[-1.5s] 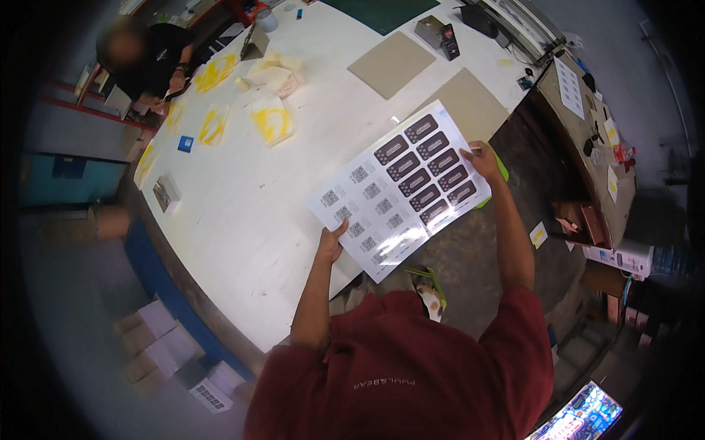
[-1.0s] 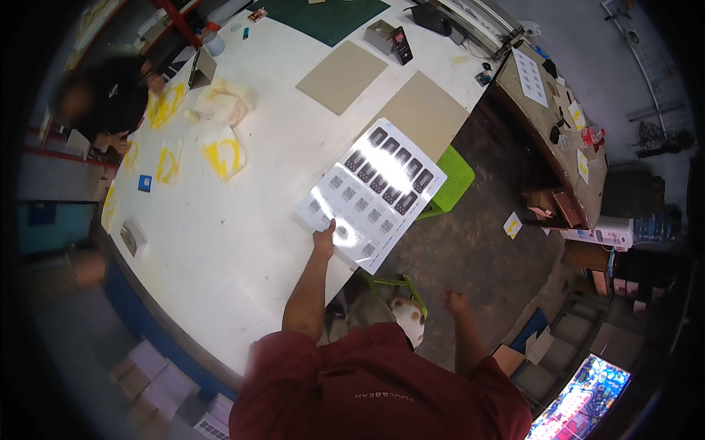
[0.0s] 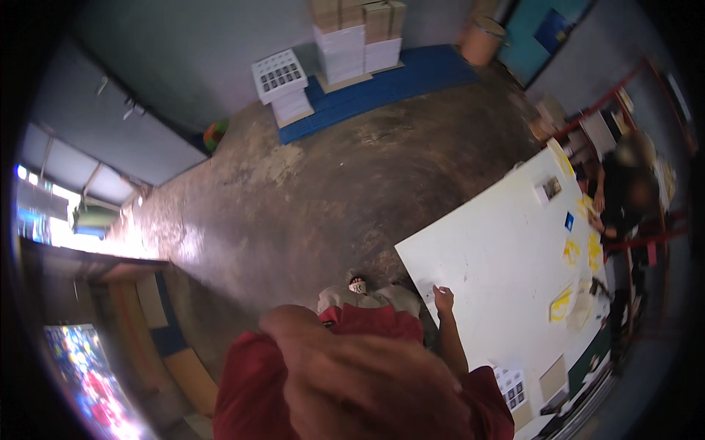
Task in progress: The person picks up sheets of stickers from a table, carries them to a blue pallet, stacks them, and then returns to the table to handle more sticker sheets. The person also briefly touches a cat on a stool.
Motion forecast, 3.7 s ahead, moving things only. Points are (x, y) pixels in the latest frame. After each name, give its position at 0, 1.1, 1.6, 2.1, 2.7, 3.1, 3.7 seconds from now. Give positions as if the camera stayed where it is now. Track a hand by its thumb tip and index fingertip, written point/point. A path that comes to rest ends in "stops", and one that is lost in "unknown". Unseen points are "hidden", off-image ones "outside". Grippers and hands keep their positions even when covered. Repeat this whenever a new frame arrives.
thick stack of printed sticker sheets: (279, 75) (279, 75) (279, 75) (277, 67) (274, 64) (270, 62) (262, 61)
left hand: outside/(439, 427) outside (259, 104)/(258, 107) (270, 128)/(269, 136) (272, 98)/(266, 107) (271, 93)/(268, 102) (276, 95)/(270, 105)
right hand: (435, 289)/(440, 291) (389, 136)/(398, 136) (332, 109)/(339, 109) (305, 92)/(316, 92) (308, 90)/(318, 89) (312, 84)/(324, 88) (311, 71)/(314, 76)

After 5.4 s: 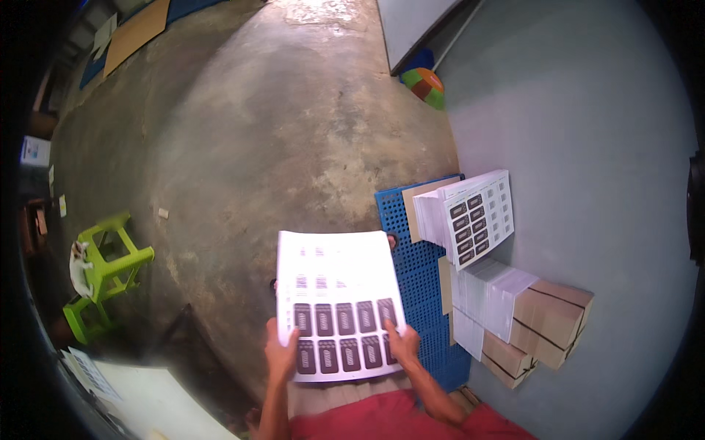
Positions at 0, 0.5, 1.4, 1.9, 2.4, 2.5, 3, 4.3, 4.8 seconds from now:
thick stack of printed sticker sheets: (339, 302) (147, 418) outside outside outside outside hidden outside outside
left hand: (298, 332)/(293, 331) (211, 412)/(224, 411) (217, 424)/(219, 404) (200, 423)/(195, 408) (193, 437)/(183, 421) (205, 434)/(204, 412) outside outside outside
right hand: (389, 325)/(394, 326) (223, 365)/(242, 354) (116, 376)/(116, 358) (135, 421)/(132, 408) (137, 421)/(136, 408) (141, 428)/(142, 413) outside/(152, 437) (140, 433)/outside outside

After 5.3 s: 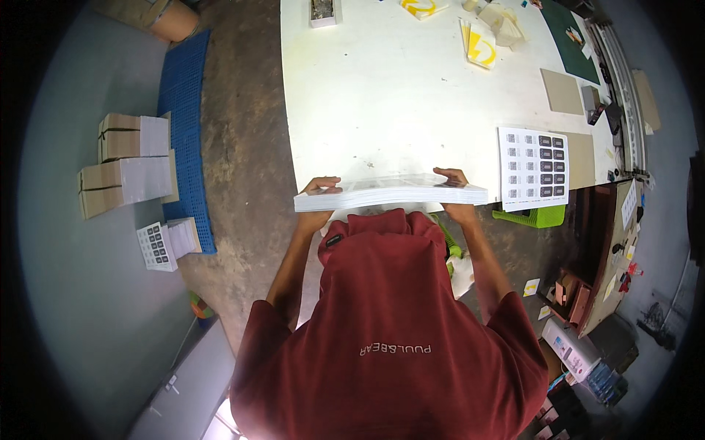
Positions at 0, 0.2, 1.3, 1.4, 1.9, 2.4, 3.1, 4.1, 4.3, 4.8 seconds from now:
thick stack of printed sticker sheets: (391, 194) (388, 195) (385, 176) (387, 187) (389, 210) (389, 212) (391, 214) (386, 183) (387, 179) (388, 174)
left hand: (342, 199)/(334, 181) (339, 198)/(333, 184) (356, 209)/(348, 199) (359, 210)/(353, 202) (363, 227)/(356, 222) (331, 244)/(324, 236) (345, 242)/(350, 220) (340, 198)/(334, 195) (343, 191)/(336, 190) (354, 173)/(332, 167)
right hand: (433, 192)/(441, 171) (432, 190)/(435, 173) (429, 201)/(435, 194) (427, 203)/(433, 199) (441, 228)/(437, 229) (439, 227)/(430, 219) (436, 230)/(430, 216) (428, 185)/(434, 183) stops

